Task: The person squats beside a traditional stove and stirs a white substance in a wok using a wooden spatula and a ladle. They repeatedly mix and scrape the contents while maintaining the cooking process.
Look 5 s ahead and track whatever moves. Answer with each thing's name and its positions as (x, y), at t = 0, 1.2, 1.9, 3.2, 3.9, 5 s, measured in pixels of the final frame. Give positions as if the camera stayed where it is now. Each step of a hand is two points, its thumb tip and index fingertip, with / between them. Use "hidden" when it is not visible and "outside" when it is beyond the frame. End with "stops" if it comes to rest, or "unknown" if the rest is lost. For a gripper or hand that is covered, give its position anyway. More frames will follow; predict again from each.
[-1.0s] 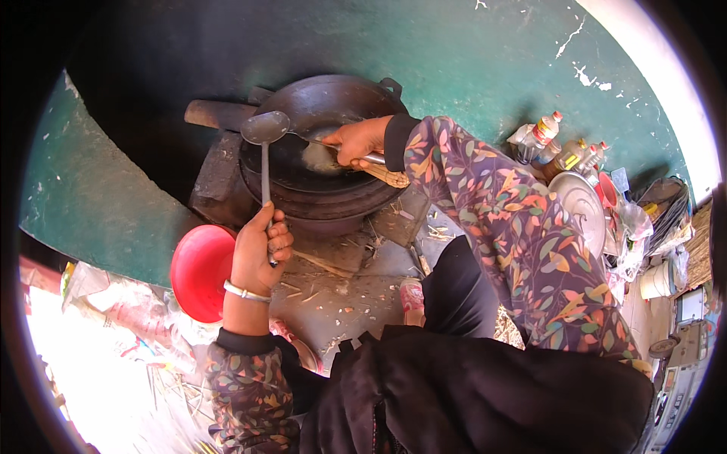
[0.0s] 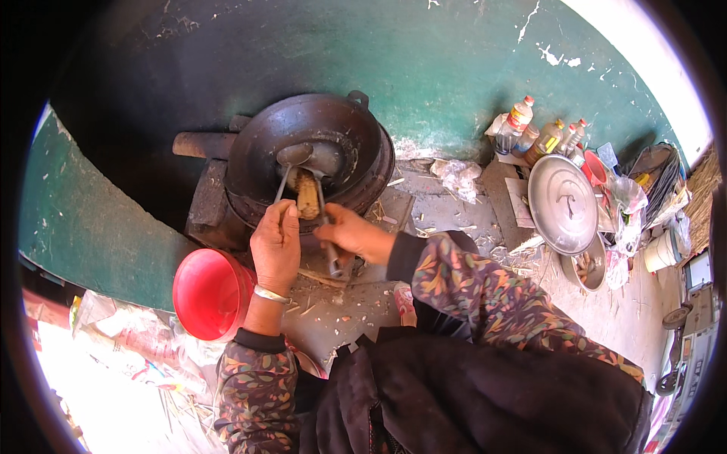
metal spatula: (323, 210) (296, 197) (309, 173) (312, 158) (314, 174) (313, 161)
straw wok brush: (307, 195) (289, 191) stops
left hand: (293, 210)/(292, 205) (257, 248)/(251, 226) (267, 211)/(269, 189) (279, 201)/(279, 178) (275, 219)/(274, 193) (283, 201)/(279, 186)
right hand: (314, 231)/(314, 218) (336, 297)/(320, 283) (354, 325)/(341, 312) (354, 325)/(341, 312) (356, 320)/(346, 308) (356, 317)/(351, 306)

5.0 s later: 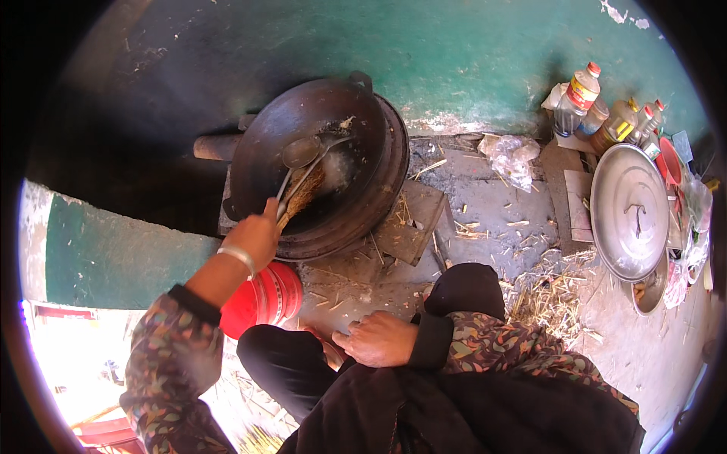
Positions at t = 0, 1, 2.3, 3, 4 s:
metal spatula: (304, 176) (298, 158) (302, 189) (297, 159) (294, 201)
left hand: (274, 230)/(269, 211) (273, 220)/(273, 200) (266, 244)/(268, 218) (279, 210)/(274, 191) (255, 259)/(254, 234)

